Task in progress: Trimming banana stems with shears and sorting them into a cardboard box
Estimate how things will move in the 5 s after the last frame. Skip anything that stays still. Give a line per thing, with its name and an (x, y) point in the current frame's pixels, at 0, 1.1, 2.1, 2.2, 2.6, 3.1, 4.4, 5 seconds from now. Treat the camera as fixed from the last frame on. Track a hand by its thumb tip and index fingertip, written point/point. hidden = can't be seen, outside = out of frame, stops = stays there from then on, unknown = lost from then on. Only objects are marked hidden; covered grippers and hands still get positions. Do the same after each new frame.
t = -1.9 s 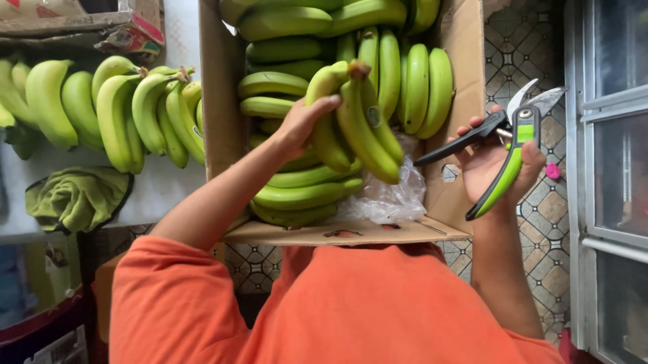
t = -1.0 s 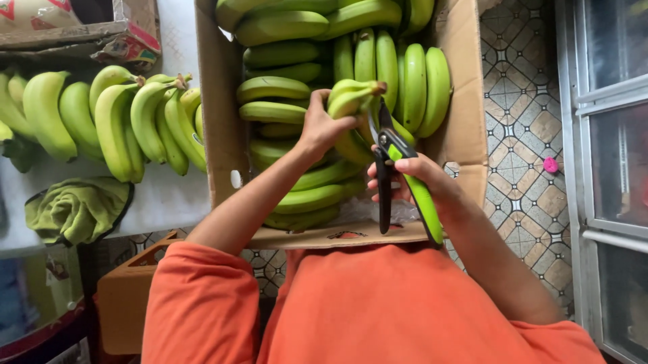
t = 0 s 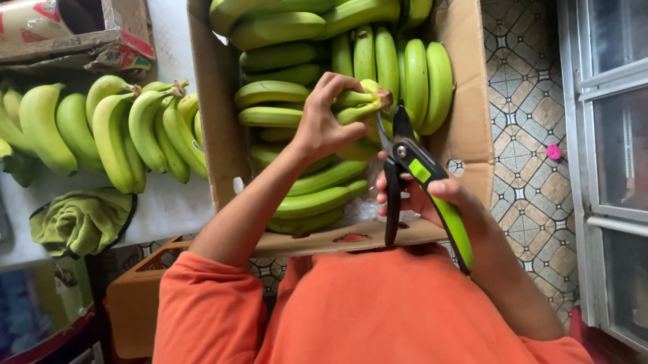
green and black pruning shears: (413, 170) (405, 179) (415, 178) (415, 179) (418, 182) (407, 173) (366, 120) (383, 109)
green banana bunch: (356, 113) (354, 106) (357, 111) (357, 110) (358, 114) (341, 104) (324, 101) (301, 93)
left hand: (359, 124)/(360, 90) (357, 117)/(356, 93) (365, 125)/(367, 104) (368, 125)/(368, 104) (366, 127)/(369, 107) (348, 109)/(350, 76) (338, 96)/(329, 69) (309, 82)/(304, 51)
right hand: (435, 192)/(382, 154) (422, 206)/(379, 175) (425, 191)/(389, 179) (425, 190)/(390, 180) (424, 193)/(391, 186) (414, 189)/(382, 169) (360, 117)/(353, 129) (394, 108)/(351, 108)

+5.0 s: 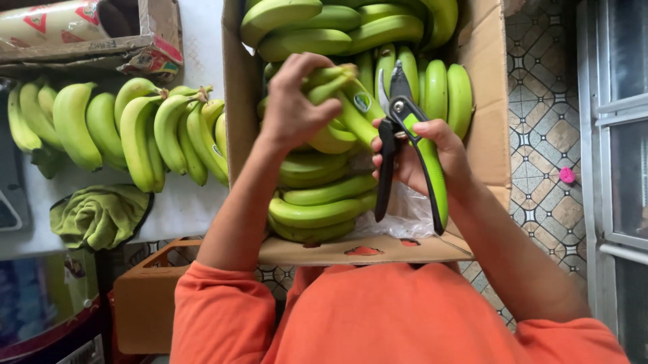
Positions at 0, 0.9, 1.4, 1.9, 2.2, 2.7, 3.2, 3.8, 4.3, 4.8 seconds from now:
green and black pruning shears: (405, 129) (408, 159) (417, 169) (428, 179) (434, 183) (436, 186) (435, 187) (433, 192) (441, 158) (450, 150)
green banana bunch: (326, 109) (356, 136) (362, 139) (372, 124) (377, 131) (381, 136) (382, 139) (374, 133) (332, 133) (266, 75)
small green banana bunch with sticker: (362, 113) hidden hidden hidden hidden hidden hidden hidden (369, 136) (369, 136)
left hand: (334, 99)/(332, 69) (346, 89)/(367, 89) (379, 127)/(369, 85) (388, 150)/(370, 85) (391, 156)/(377, 94) (388, 158)/(383, 101) (391, 158)/(391, 106) (382, 156)/(378, 96) (308, 105)/(324, 53) (212, 45)/(245, 31)
right hand: (417, 129)/(374, 126) (409, 159)/(384, 146) (408, 177)/(399, 141) (422, 205)/(408, 153) (428, 213)/(413, 157) (431, 214)/(416, 156) (426, 208)/(410, 165) (425, 204)/(409, 188) (439, 165)/(424, 141) (447, 154)/(440, 129)

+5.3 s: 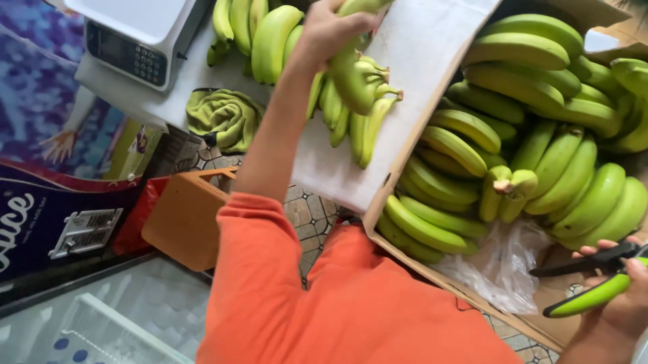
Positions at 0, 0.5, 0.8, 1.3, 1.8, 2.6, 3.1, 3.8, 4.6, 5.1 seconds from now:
green and black pruning shears: (613, 268) (590, 254) (593, 257) (578, 255) (599, 279) (620, 299) (609, 286) (633, 294) (631, 290) (631, 275)
green banana bunch: (350, 59) (315, 63) (315, 63) (323, 61) stops
small green banana bunch with sticker: (508, 192) (508, 192) (508, 192) (508, 192) (500, 193) (546, 211) (543, 214) (573, 206) (577, 209) (582, 205)
left hand: (376, 23)/(364, 13) (332, 48)/(315, 37) (330, 51)/(314, 32) (461, 65)/(434, 75) (491, 183)/(508, 164) (590, 203)/(593, 191) (604, 226)/(595, 189) (574, 242)/(643, 187) (580, 240)/(647, 193) (584, 236)/outside
right hand: (632, 261)/(628, 240) (595, 252)/(592, 228) (597, 255)/(595, 230) (585, 255)/(576, 228) (611, 285)/(593, 246) (628, 314)/(611, 265) (598, 298)/(598, 251) (632, 312)/(613, 253) (626, 300)/(605, 259) (635, 282)/(608, 254)

